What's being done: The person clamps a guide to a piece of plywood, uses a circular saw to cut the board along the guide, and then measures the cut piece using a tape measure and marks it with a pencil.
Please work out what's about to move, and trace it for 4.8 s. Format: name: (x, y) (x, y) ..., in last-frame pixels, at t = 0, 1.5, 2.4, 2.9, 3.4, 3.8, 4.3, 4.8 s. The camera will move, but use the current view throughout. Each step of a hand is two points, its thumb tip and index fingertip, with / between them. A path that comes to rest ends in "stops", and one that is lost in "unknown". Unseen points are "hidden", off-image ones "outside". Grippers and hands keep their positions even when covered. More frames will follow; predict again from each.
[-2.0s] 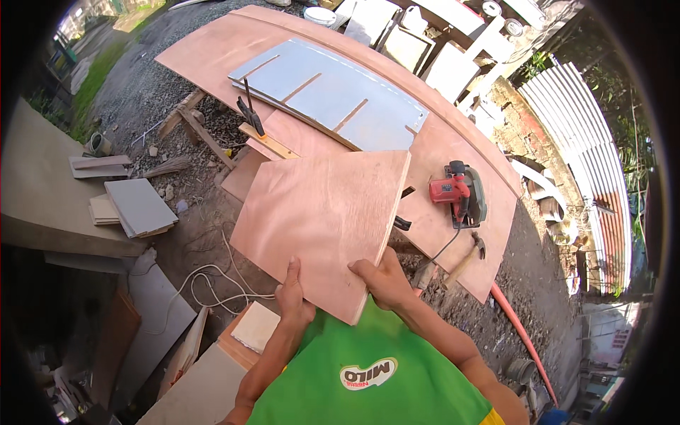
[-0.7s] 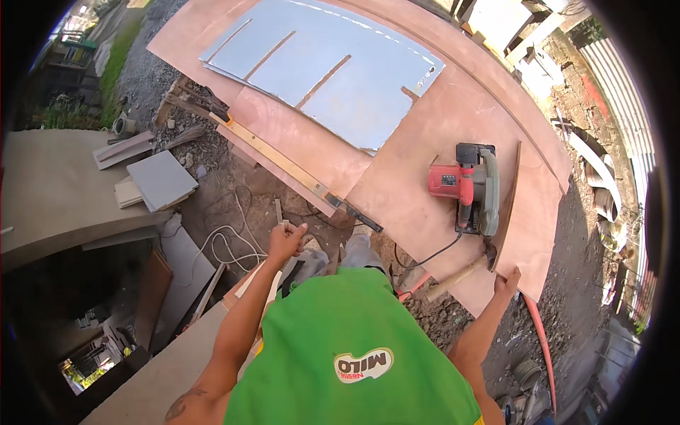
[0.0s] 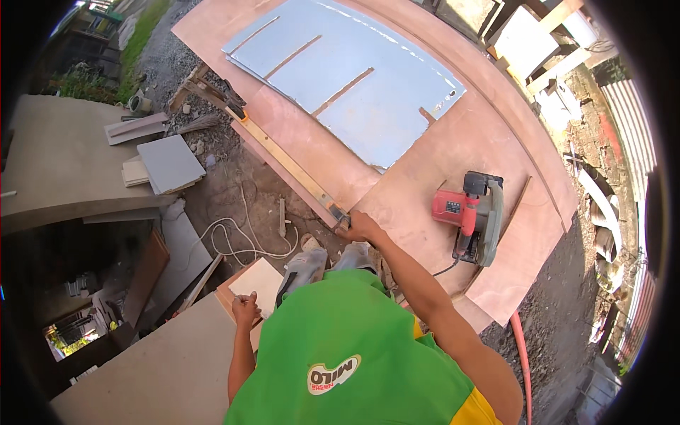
black and orange bar clamp: (340, 217) (461, 131) hidden hidden hidden hidden hidden hidden
left hand: (255, 292)/(251, 301) (235, 248)/(229, 256) (287, 143)/(282, 158) (288, 143)/(284, 158) stops
right hand: (338, 233)/(350, 217) (468, 155)/(483, 133) (238, 98)/(247, 105) (242, 102)/(249, 105) (235, 100)/(247, 105) (232, 99)/(248, 104) (246, 102)/(256, 106) (239, 101)/(245, 105)

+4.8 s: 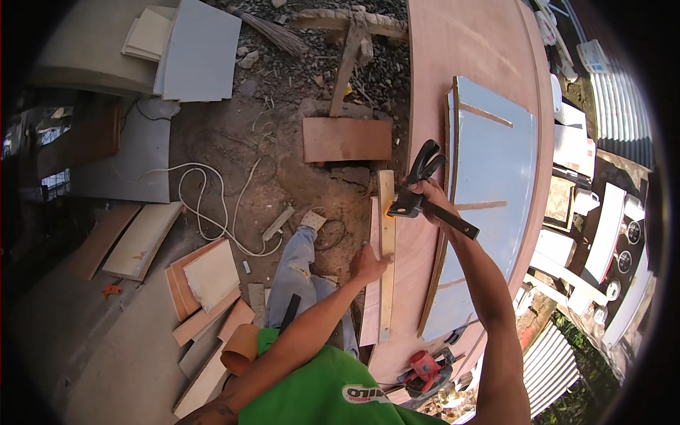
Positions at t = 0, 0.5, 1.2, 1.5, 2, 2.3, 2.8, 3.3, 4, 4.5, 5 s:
larger rectangular plywood board: (409, 260) (396, 250) (388, 261) (383, 259) (385, 260) (387, 260) (382, 252) (376, 279) (349, 398) (328, 300) (443, 345)
long wooden guide strip: (388, 256) (370, 256) (365, 264) (362, 261) (365, 263) (369, 265) (363, 259) (314, 264) (259, 422) (292, 280) (406, 415)
black and orange bar clamp: (416, 193) (492, 240) (469, 328) (468, 334) stops
stack of light blue panels: (489, 202) (489, 202) (489, 202) (489, 202) (465, 217) (467, 217) (468, 218) (469, 221) (502, 224) stops
left hand: (392, 258)/(370, 252) (371, 253)/(364, 244) (369, 292)/(356, 281) (369, 292)/(356, 281) (371, 299)/(364, 283) (373, 298)/(369, 282) (367, 292)/(364, 275) (307, 300)/(306, 278) (251, 422)/(232, 404) (286, 293)/(265, 264) (396, 416)/(387, 384)
right hand: (412, 186)/(405, 187) (498, 250)/(499, 221) (466, 334)/(466, 327) (443, 337)/(436, 332) (433, 322)/(418, 319) (437, 319)/(421, 317) (432, 320)/(417, 320) (436, 327)/(420, 329) (419, 327)/(409, 336) (390, 363)/(383, 369) (397, 336)/(393, 337)

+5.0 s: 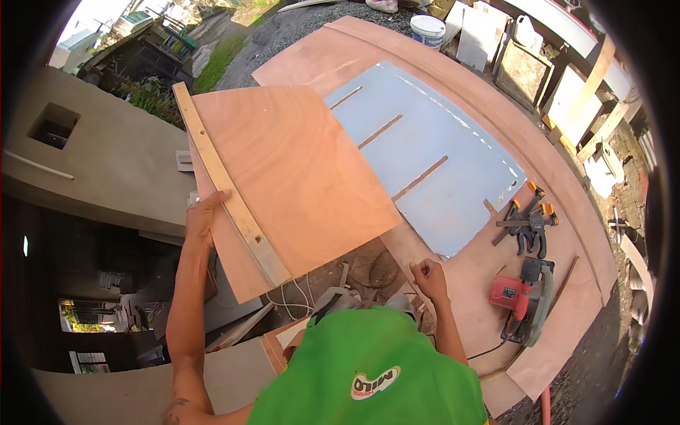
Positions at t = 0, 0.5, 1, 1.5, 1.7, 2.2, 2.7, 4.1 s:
larger rectangular plywood board: (287, 181) (386, 169) (397, 173) (390, 170) (389, 174) (389, 174) (389, 174) (395, 179)
long wooden guide strip: (223, 186) (343, 180) (352, 194) (346, 189) (394, 196) (485, 259) (493, 250) (497, 262)
left hand: (226, 193)/(228, 189) (355, 193)/(350, 195) (369, 212)/(367, 217) (349, 202)/(354, 211) (339, 206)/(346, 214) (303, 241)/(302, 241) (278, 287)/(274, 282) (384, 237)/(385, 245)
right hand: (412, 264)/(418, 274) (470, 337)/(467, 348) (392, 259)/(414, 247) (380, 252)/(395, 243) (402, 284)/(419, 281) (438, 314)/(444, 323) (443, 308)/(462, 309) (431, 344)/(430, 347)

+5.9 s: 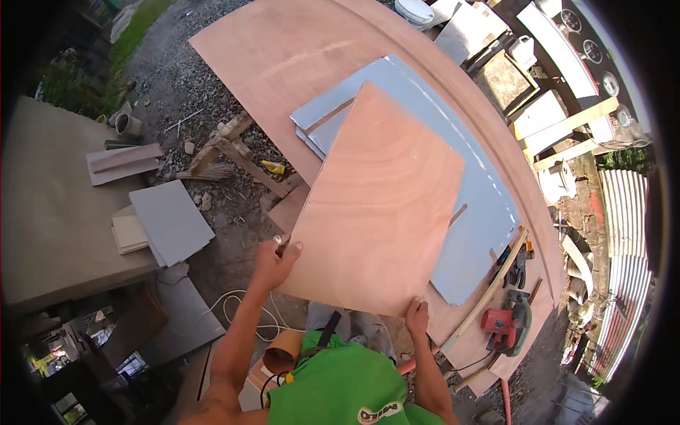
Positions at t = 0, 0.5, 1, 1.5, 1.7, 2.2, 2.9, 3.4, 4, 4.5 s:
larger rectangular plywood board: (372, 207) (389, 200) (400, 229) (392, 210) (386, 210) (400, 210) (400, 207) (407, 209) stops
left hand: (299, 241)/(286, 233) (318, 247)/(319, 233) (316, 205)/(313, 197) (310, 203)/(286, 195) (332, 259)/(327, 256) (357, 265)/(354, 262) (360, 290)/(351, 287) (307, 358)/(315, 355) (341, 378)/(336, 378) (339, 381)/(329, 380)
right hand: (414, 296)/(414, 306) (429, 284)/(415, 287) (397, 314)/(381, 318) (369, 287)/(356, 292) (366, 289)/(354, 295) (409, 321)/(409, 323) (426, 356)/(424, 360) (439, 346)/(436, 349) (468, 322)/(466, 325) (452, 318)/(449, 320)

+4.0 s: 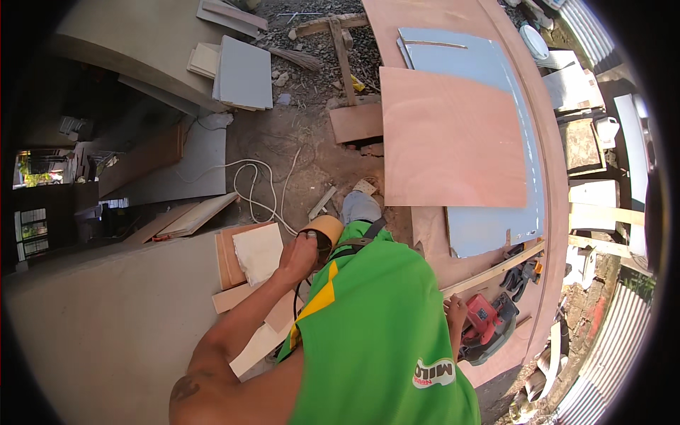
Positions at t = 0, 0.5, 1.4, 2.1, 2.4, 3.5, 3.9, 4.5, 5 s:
yellow tape measure: hidden hidden (467, 204) (510, 214) (514, 202) (509, 208) (510, 212) stops
left hand: (313, 247)/(308, 246) (309, 246)/(301, 239) (469, 183)/(465, 183) (506, 96)/(503, 96) (506, 101)/(503, 95) (498, 211)/(514, 198) (499, 211)/(512, 198) unknown
right hand: (454, 293)/(449, 298) (444, 272)/(439, 276) (468, 197)/(475, 191) (507, 209)/(513, 210) (513, 198)/(516, 198) (504, 207)/(520, 203) (538, 207)/(549, 211) unknown

